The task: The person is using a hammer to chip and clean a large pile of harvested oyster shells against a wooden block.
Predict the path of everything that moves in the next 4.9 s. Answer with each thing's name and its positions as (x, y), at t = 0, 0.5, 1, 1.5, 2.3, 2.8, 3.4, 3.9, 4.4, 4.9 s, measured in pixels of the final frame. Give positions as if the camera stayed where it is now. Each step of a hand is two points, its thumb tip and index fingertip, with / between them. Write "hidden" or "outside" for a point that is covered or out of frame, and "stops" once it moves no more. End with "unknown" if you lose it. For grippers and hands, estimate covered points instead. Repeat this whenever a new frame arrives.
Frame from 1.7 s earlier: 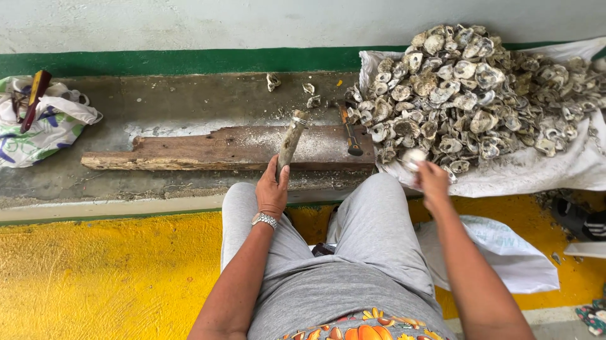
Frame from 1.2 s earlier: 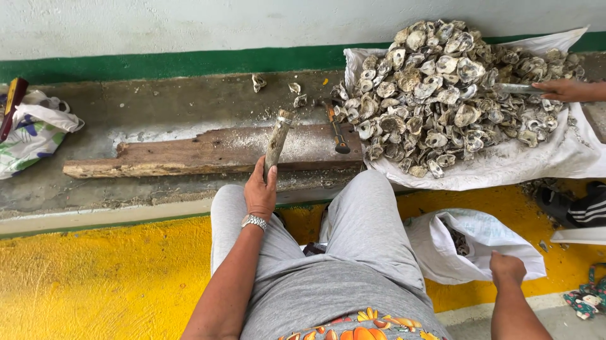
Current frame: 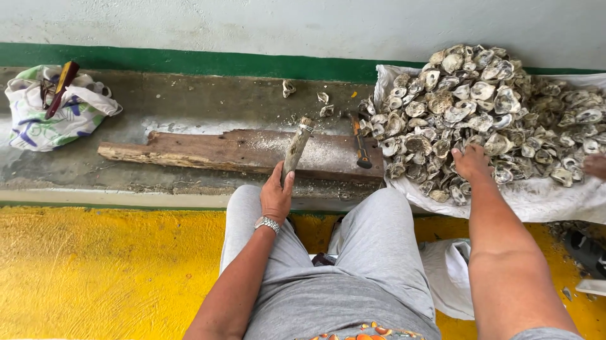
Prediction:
wooden stick with nail: (296, 148) (293, 146) (303, 153) (305, 155) (304, 156) (299, 150) (311, 155) (305, 149) (289, 146) (287, 146)
orange and black claw hammer: (359, 138) (359, 138) (356, 130) (360, 145) (339, 151) (355, 148) (348, 135) stops
cream oyster shell: hidden (320, 152) (314, 158) (314, 158) (314, 158) (314, 158) (324, 154) (334, 149) (497, 257) hidden
right hand: (453, 148)/(466, 144) (327, 178)/(327, 163) (361, 152)/(362, 148) (361, 187)/(363, 179) (354, 189)/(358, 161) (356, 172)/(356, 158) (334, 151)/(347, 160) (339, 152)/(346, 162) (496, 256)/(499, 263) (502, 232)/(501, 235)

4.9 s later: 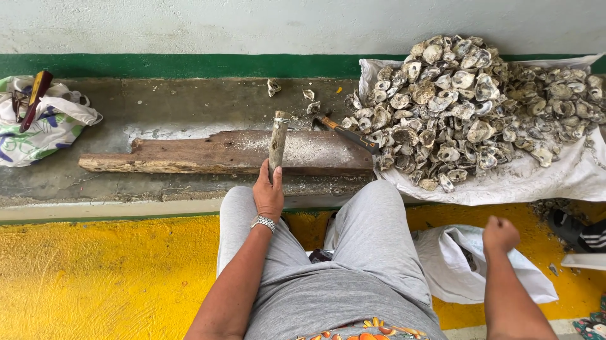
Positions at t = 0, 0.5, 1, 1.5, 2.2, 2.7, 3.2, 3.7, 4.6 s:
wooden stick with nail: (277, 144) (277, 145) (278, 143) (279, 144) (296, 149) (308, 158) stops
orange and black claw hammer: (341, 130) (341, 130) (341, 130) (341, 130) (346, 110) (371, 164) (355, 173) (362, 158) (352, 157)
pale gray oyster shell: hidden hidden (439, 120) (308, 151) stops
left hand: (280, 167)/(269, 159) (279, 168)/(268, 160) (280, 167)/(268, 158) (279, 168)/(269, 159) (290, 171)/(282, 162) (298, 177)/(291, 166) (302, 178)/(296, 166) (302, 176)/(294, 165) (300, 177)/(292, 173)
right hand: (493, 219)/(492, 222) (442, 147)/(446, 144) (453, 123)/(452, 120) (322, 155)/(313, 153) (352, 142)/(351, 148) (374, 207)/(375, 206) (369, 212)/(379, 184) (368, 201)/(387, 173) (368, 189)/(385, 165)

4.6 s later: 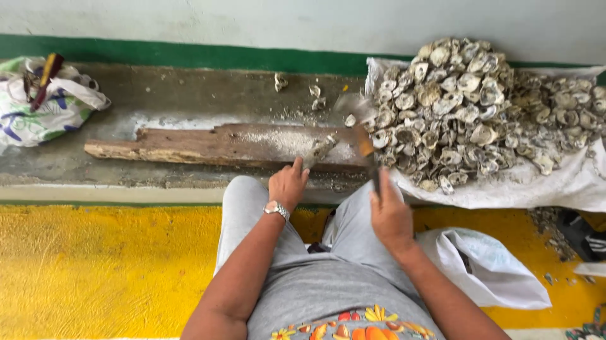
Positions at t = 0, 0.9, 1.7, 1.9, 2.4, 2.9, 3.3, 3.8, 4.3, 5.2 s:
wooden stick with nail: (319, 151) (314, 148) (297, 138) (293, 133) (296, 135) (294, 135) (296, 135) (294, 132) (311, 145) (319, 150)
orange and black claw hammer: (365, 148) (352, 129) (357, 123) (357, 123) (357, 123) (357, 123) (357, 123) (357, 123) (357, 120) (371, 152)
pale gray oyster shell: (319, 146) (319, 146) (390, 146) (475, 205) hidden hidden hidden hidden hidden hidden
dark gray oyster shell: hidden hidden hidden hidden hidden hidden (462, 159) (330, 130) (324, 144) (324, 144)
left hand: (308, 170)/(299, 165) (306, 169)/(297, 156) (297, 161)/(286, 150) (295, 158)/(283, 148) (297, 159)/(284, 148) (294, 159)/(282, 148) (295, 158)/(283, 149) (295, 156)/(282, 146) (303, 164)/(295, 152) (309, 167)/(301, 155)
right hand: (377, 184)/(396, 160) (353, 148)/(362, 142) (397, 156)/(395, 155) (478, 212)/(475, 213) (490, 221)/(489, 222) (466, 169)/(474, 158) (459, 161)/(469, 160) (330, 159)/(333, 143) (359, 138)/(362, 142) (374, 198)/(384, 175)

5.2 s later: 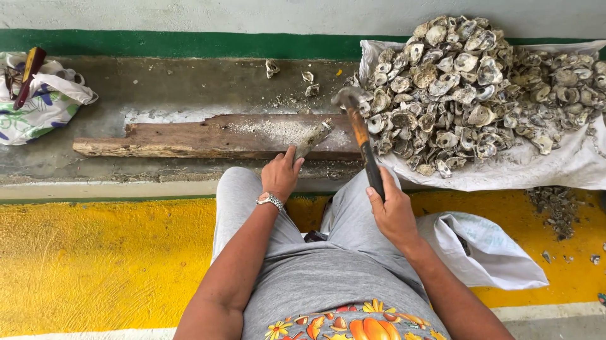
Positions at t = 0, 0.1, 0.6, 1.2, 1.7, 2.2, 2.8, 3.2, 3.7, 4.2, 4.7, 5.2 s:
wooden stick with nail: (312, 141) (311, 139) (311, 138) (310, 138) (297, 140) (315, 144) (291, 132) (294, 132) (291, 131) (281, 129) (285, 130) (286, 129)
orange and black claw hammer: (363, 142) (374, 129) (346, 136) (352, 135) (351, 135) (339, 109) stops
dark gray oyster shell: (317, 138) (317, 138) (317, 138) (317, 138) (317, 138) (341, 130) (347, 128) (386, 131) hidden hidden hidden hidden
white woven sack: (483, 251) (483, 251) (483, 251) (483, 251) (483, 251) (483, 251) (483, 251) (483, 251) (480, 249) (493, 222) stops
left hand: (302, 159)/(293, 147) (302, 159)/(293, 146) (301, 160)/(292, 148) (302, 158)/(293, 150) (296, 159)/(285, 152) (304, 166)/(295, 150) (290, 155)/(280, 145) (291, 156)/(281, 145) (292, 153)/(282, 144) (288, 154)/(273, 144) stops
right hand: (368, 188)/(378, 164) (373, 186)/(388, 161) (349, 184)/(361, 160) (354, 182)/(368, 161) (346, 148)/(346, 150) (339, 137)/(343, 125) (348, 134)/(348, 126) (390, 132)/(391, 128) (489, 254)/(495, 264) (453, 159)/(452, 156) (401, 129)/(409, 104) (413, 157)/(409, 138)

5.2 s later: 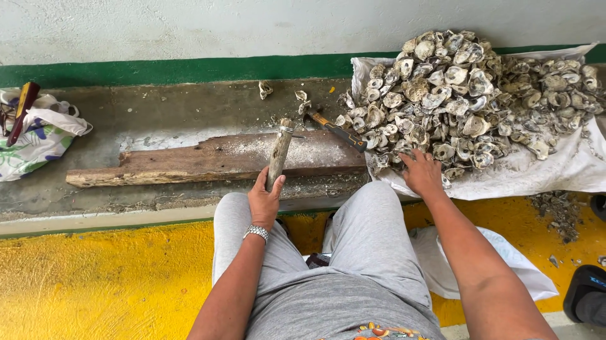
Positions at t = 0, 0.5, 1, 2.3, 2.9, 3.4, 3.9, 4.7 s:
wooden stick with nail: (278, 152) (279, 152) (278, 151) (280, 151) (281, 154) (290, 156) (292, 159) (293, 162)
orange and black claw hammer: (331, 127) (331, 127) (331, 127) (331, 127) (331, 127) (327, 126) (348, 129) (335, 163)
round white oyster shell: hidden hidden hidden (379, 157) (319, 140) (310, 148) stops
right hand: (407, 173)/(402, 154) (397, 152)/(401, 140) (416, 166)/(415, 165) (379, 169)/(376, 163) (316, 164)/(320, 149) (348, 146)/(351, 136) (346, 167)/(346, 170) (350, 207)/(357, 181)

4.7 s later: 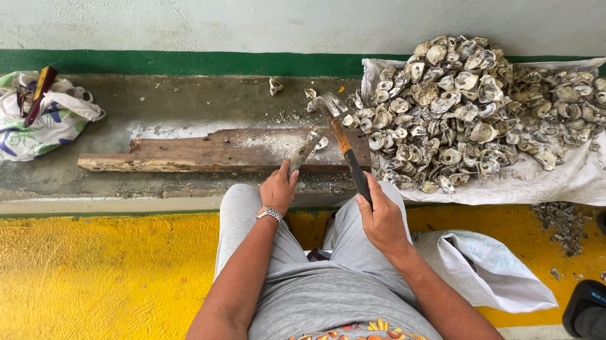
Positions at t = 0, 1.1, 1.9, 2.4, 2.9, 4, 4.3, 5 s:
wooden stick with nail: (302, 154) (295, 152) (301, 152) (298, 148) (295, 144) (296, 149) (300, 145) (301, 147)
orange and black claw hammer: (347, 151) (354, 148) (341, 122) stops
round white oyster shell: (320, 143) (320, 143) (340, 144) (342, 137) (464, 197) hidden hidden hidden
flat whitish oyster shell: hidden hidden hidden hidden hidden (462, 109) (462, 111) (416, 127)
right hand: (358, 197)/(366, 172) (351, 162)/(351, 165) (345, 145)/(347, 141) (334, 140)/(332, 139) (468, 199)/(469, 198) (453, 115)/(479, 104) (451, 116)/(481, 107) (415, 129)/(416, 125)

